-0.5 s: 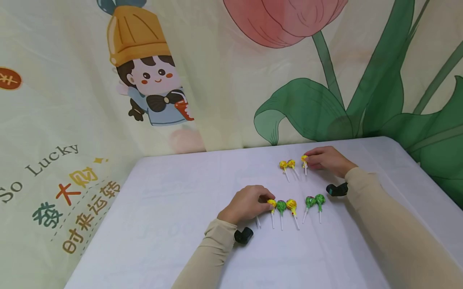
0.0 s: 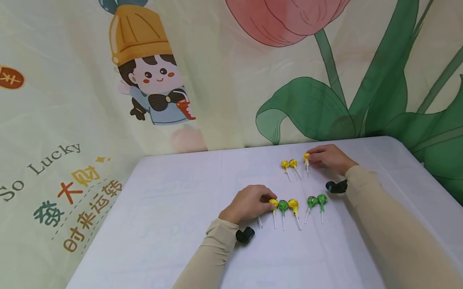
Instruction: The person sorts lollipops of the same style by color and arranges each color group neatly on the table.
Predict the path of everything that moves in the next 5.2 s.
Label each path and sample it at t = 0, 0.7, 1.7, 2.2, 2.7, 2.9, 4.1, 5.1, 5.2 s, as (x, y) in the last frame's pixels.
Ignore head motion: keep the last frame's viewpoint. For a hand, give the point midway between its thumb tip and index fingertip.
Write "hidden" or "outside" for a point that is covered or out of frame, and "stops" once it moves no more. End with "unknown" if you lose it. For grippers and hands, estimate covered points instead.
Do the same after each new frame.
right hand: (294, 154) (291, 156) (287, 160) (287, 161) (288, 161) (288, 161) (294, 163) (295, 171) (294, 173)

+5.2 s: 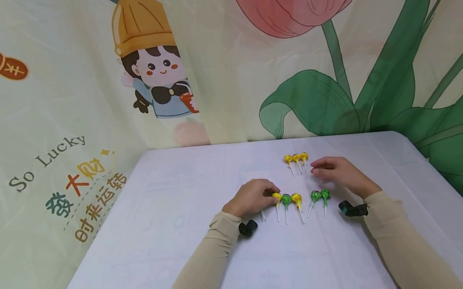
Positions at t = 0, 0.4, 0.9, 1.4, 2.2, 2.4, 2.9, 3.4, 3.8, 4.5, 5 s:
yellow lollipop: (277, 200) (277, 200) (277, 198) (275, 195) (271, 189) (269, 187) (269, 181) (270, 175) (271, 170) (274, 165) (273, 165)
left hand: (266, 195) (265, 195) (265, 194) (264, 190) (258, 184) (257, 181) (256, 175) (257, 170) (258, 165) (261, 160) (260, 160)
right hand: (298, 168) (294, 175) (290, 182) (287, 188) (283, 194) stops

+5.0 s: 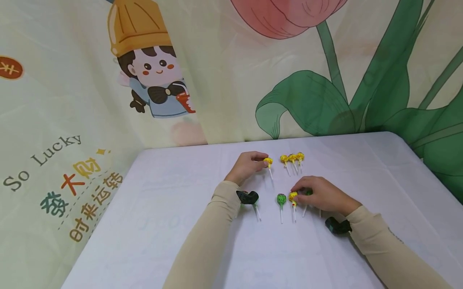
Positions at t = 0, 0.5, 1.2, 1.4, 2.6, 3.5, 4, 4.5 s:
yellow lollipop: (269, 165) (270, 162) (272, 160) (273, 159) stops
left hand: (255, 159) (257, 157) (258, 156) (259, 156) (264, 155) stops

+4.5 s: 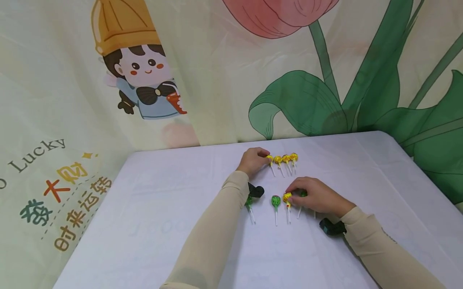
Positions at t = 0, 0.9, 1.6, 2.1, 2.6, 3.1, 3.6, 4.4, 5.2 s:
left hand: (258, 157) (256, 160) (256, 163) (259, 168) (256, 174) (246, 178) (241, 185) (233, 189) (230, 194)

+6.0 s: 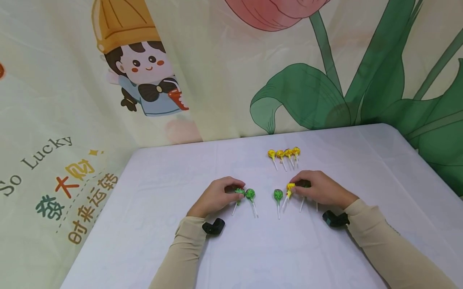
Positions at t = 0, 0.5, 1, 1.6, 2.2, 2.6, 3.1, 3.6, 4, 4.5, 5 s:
yellow lollipop: (289, 191) (291, 188) (292, 184) (298, 172) (302, 166) (306, 161) (310, 153) (308, 150) stops
right hand: (277, 186) (278, 184) (280, 180) (285, 169) (288, 162) (292, 157) (296, 150) (295, 146) stops

